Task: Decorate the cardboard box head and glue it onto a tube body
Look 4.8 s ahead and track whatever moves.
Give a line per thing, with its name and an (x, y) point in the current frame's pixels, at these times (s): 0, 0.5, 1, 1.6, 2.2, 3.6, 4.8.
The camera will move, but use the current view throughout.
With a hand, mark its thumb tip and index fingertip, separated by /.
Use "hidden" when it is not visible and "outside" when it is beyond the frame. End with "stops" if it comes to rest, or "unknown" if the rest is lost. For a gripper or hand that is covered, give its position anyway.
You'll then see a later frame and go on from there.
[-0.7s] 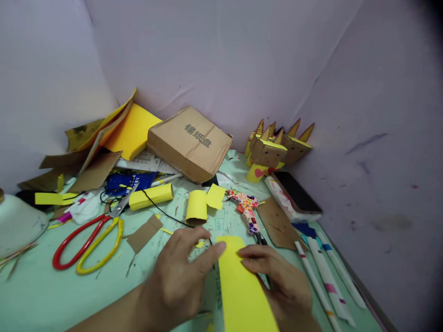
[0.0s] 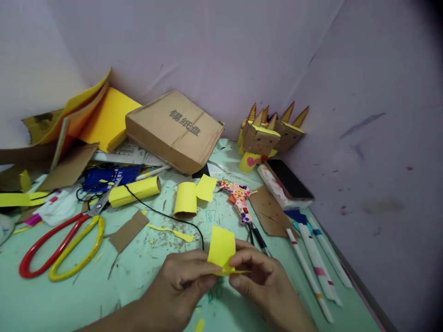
wide yellow paper strip: (222, 255) (221, 269) (224, 278) (225, 280) (219, 271) (209, 237) (214, 240)
left hand: (218, 275)/(231, 290) (219, 271)/(219, 266) (217, 270)/(215, 279) (235, 290)/(211, 307) (210, 251)/(190, 278) (212, 236)/(195, 264) (210, 242)/(199, 272)
right hand: (228, 276)/(232, 274) (226, 268)/(231, 261) (225, 266)/(228, 278) (231, 267)/(234, 281) (215, 277)/(227, 299) (215, 252)/(213, 258) (221, 248)/(219, 258)

